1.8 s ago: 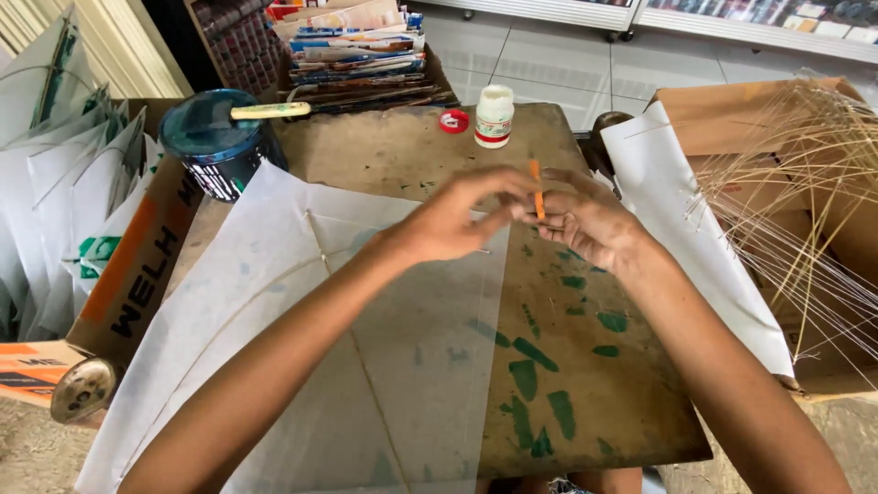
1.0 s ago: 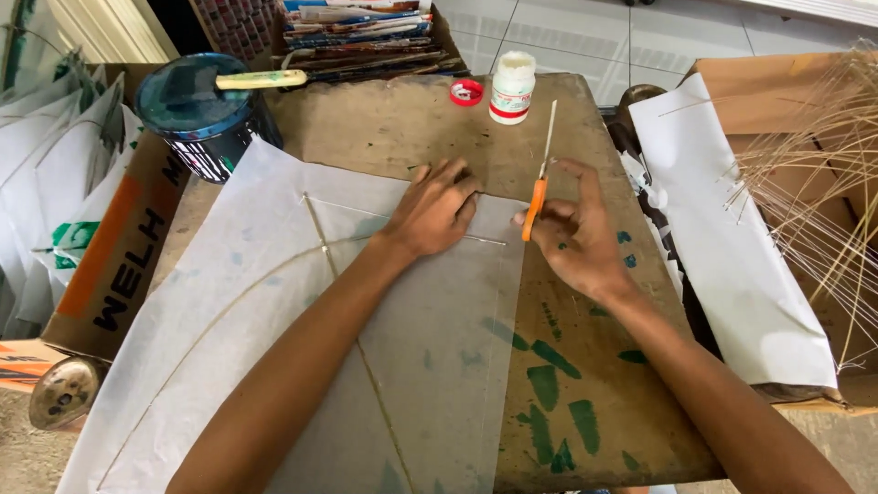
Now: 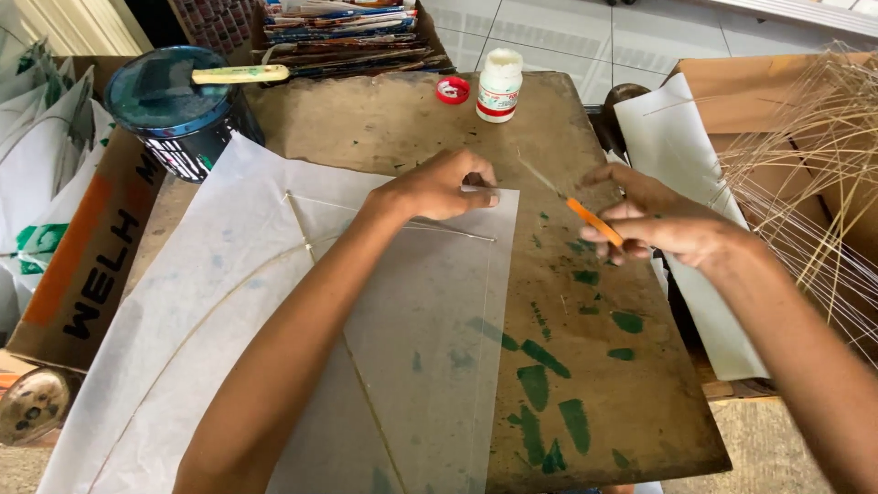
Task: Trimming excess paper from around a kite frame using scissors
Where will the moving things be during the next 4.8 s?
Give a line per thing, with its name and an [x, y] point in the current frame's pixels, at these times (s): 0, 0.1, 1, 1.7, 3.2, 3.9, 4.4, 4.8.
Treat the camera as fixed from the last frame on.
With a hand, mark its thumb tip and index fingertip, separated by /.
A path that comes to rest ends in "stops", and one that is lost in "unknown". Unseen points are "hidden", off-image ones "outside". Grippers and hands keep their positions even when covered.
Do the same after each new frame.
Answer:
orange-handled scissors: [573, 206] [585, 233] [566, 244] [547, 235] [544, 234] [537, 233] [531, 232] [526, 232]
left hand: [497, 198]/[490, 199] [498, 200]/[495, 200] [513, 196]/[516, 192] [514, 192]/[512, 199] [509, 194]/[509, 195] stops
right hand: [587, 242]/[579, 200] [601, 266]/[605, 263] [589, 262]/[563, 228] [566, 258]/[553, 222] [561, 255]/[547, 217] [556, 253]/[542, 219] [549, 252]/[538, 217] [544, 254]/[536, 217]

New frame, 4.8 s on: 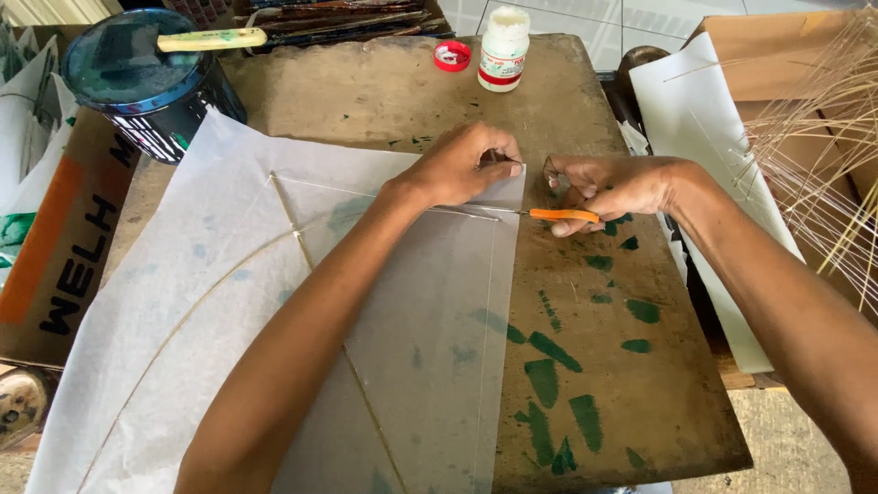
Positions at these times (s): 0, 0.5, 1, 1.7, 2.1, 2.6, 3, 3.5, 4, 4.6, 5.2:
orange-handled scissors: [535, 213] [524, 209] [515, 208] [503, 207] [496, 205] [491, 203] [491, 205] [484, 203] [482, 201] [472, 199] [458, 196]
left hand: [520, 168]/[516, 170] [518, 168]/[523, 165] [520, 168]/[525, 160] [519, 166]/[527, 157] [522, 168]/[526, 161] [524, 163]/[526, 161] [444, 158]/[446, 147] [434, 156]/[434, 149] stops
right hand: [554, 238]/[545, 197] [542, 231]/[525, 190] [528, 232]/[510, 184] [512, 232]/[522, 222] [507, 234]/[522, 219] [505, 233]/[502, 209] [503, 230]/[498, 214] [488, 234]/[513, 223] [498, 226]/[486, 189] [488, 226]/[477, 189] [475, 222]/[458, 180]

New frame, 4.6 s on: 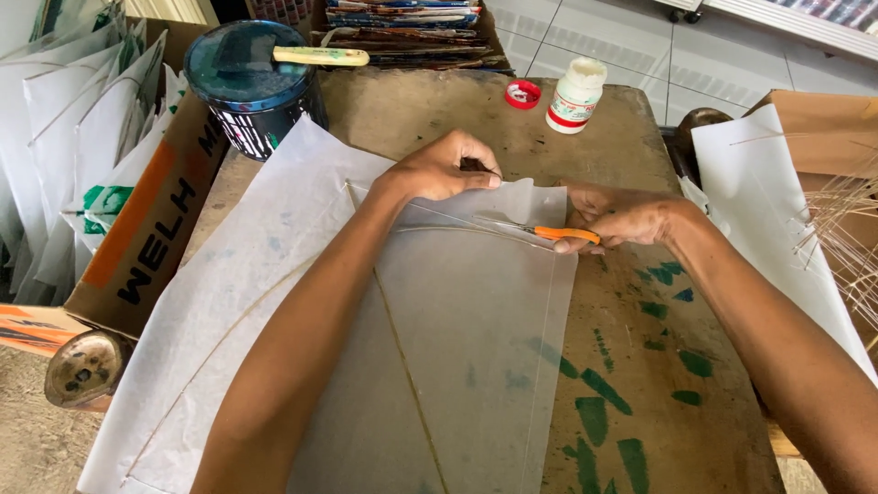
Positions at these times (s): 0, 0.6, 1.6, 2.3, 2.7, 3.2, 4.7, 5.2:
orange-handled scissors: [539, 231] [527, 226] [514, 224] [504, 222] [498, 220] [490, 218] [483, 213] [480, 211]
white paper offcut strip: [508, 202] [505, 200] [500, 200] [496, 196] [494, 196] [488, 196] [470, 187] [467, 186]
left hand: [503, 184]/[503, 180] [503, 183]/[502, 180] [501, 182]/[501, 178] [500, 180]/[499, 178] [500, 180]/[501, 178] [500, 180]/[499, 176] [448, 171]/[455, 171] [448, 169]/[455, 170]
right hand: [554, 258]/[543, 222] [542, 252]/[528, 210] [530, 250]/[523, 210] [513, 247]/[511, 200] [505, 244]/[495, 202] [499, 243]/[497, 231] [499, 237]/[476, 191] [497, 233]/[472, 195]

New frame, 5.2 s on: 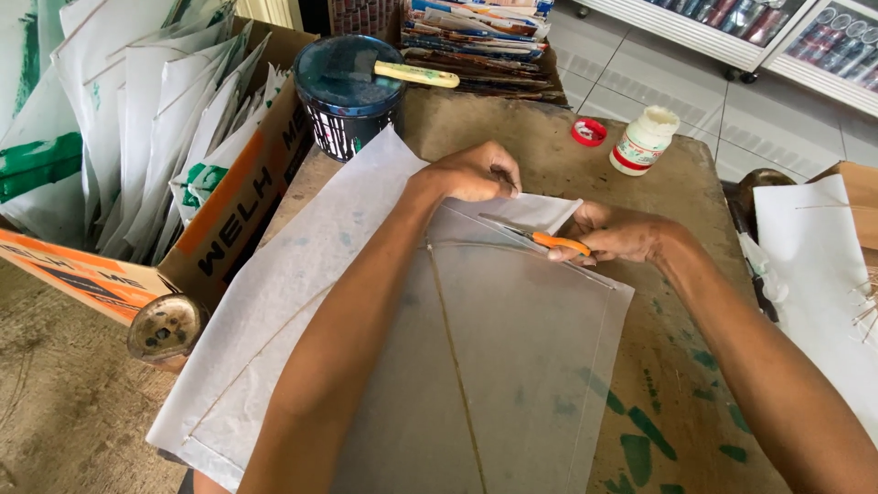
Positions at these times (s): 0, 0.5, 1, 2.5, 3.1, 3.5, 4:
orange-handled scissors: [538, 237] [528, 233] [524, 231] [505, 224] [504, 220] [497, 219] [490, 216]
white paper offcut strip: [532, 211] [529, 210] [528, 209] [509, 196] [506, 194] [495, 191] [489, 188]
left hand: [518, 193]/[522, 195] [516, 193]/[523, 195] [518, 194]/[524, 194] [478, 181]/[483, 184] [471, 181]/[478, 184] stops
right hand: [554, 261]/[531, 221] [544, 255]/[520, 215] [537, 254]/[516, 217] [508, 249]/[506, 228] [515, 242]/[501, 216] [508, 242]/[496, 210] [494, 239]/[492, 193]

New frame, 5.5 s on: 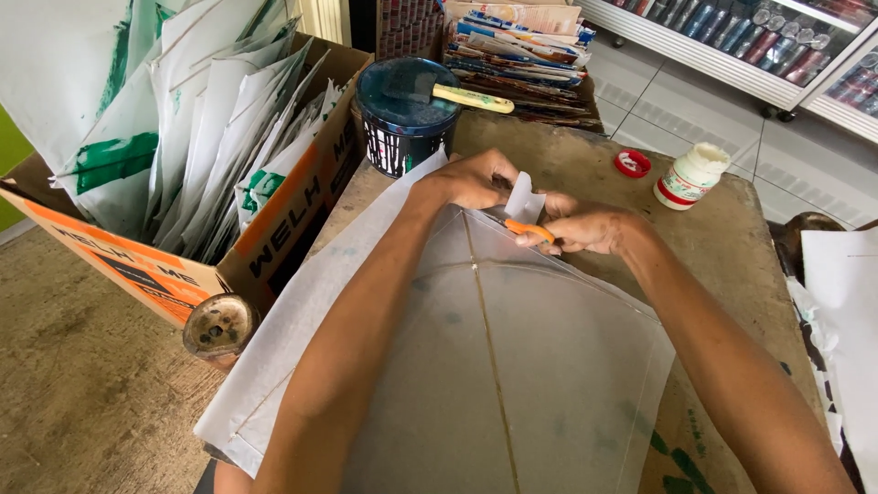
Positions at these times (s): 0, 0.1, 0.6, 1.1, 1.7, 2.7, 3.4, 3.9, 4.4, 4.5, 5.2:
orange-handled scissors: [510, 225] [509, 223] [507, 225] [504, 218] [501, 217] [488, 210] [481, 207] [480, 203] [475, 202] [475, 199] [469, 199]
white paper offcut strip: [521, 200] [521, 200] [517, 200] [519, 194] [516, 192] [509, 188] [503, 184] [504, 180] [503, 181] [504, 179] [507, 174]
left hand: [521, 202]/[527, 201] [525, 205]/[531, 202] [497, 193]/[507, 193] [498, 186]/[508, 187] [496, 187]/[508, 187] [496, 181]/[504, 176] [470, 184]/[491, 175] [484, 170]/[503, 165] [484, 172]/[502, 167] [485, 172]/[503, 167] [495, 167]/[511, 161]
right hand: [520, 247]/[514, 219] [518, 243]/[510, 216] [501, 249]/[514, 238] [514, 240]/[509, 217] [511, 240]/[508, 220] [490, 235]/[502, 223] [486, 230]/[486, 211] [472, 222]/[497, 223] [466, 230]/[493, 223] [466, 217]/[492, 220] [458, 216]/[486, 218]

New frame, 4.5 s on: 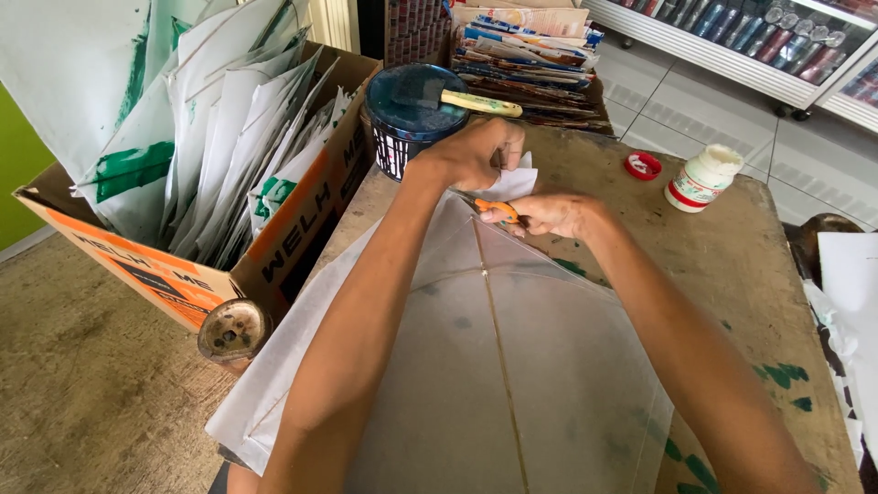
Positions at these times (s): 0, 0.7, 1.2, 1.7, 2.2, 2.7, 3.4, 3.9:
orange-handled scissors: [483, 204] [477, 204] [477, 202] [492, 207] [586, 246] [677, 296] [812, 363] outside
white paper offcut strip: [512, 184] [515, 179] [519, 177] [527, 159] [571, 198] [666, 228] [782, 264] [870, 351]
left hand: [493, 177]/[511, 171] [503, 172]/[519, 166] [502, 171]/[522, 166] [517, 148]/[536, 149] [578, 178]/[578, 180] [681, 235]/[690, 220] [801, 258]/[808, 244] [846, 320]/outside
right hand: [474, 222]/[500, 224] [467, 221]/[494, 223] [462, 217]/[492, 219] [494, 229]/[512, 224] [594, 278]/[574, 218] [703, 344]/[688, 226] [853, 411]/[831, 278] outside

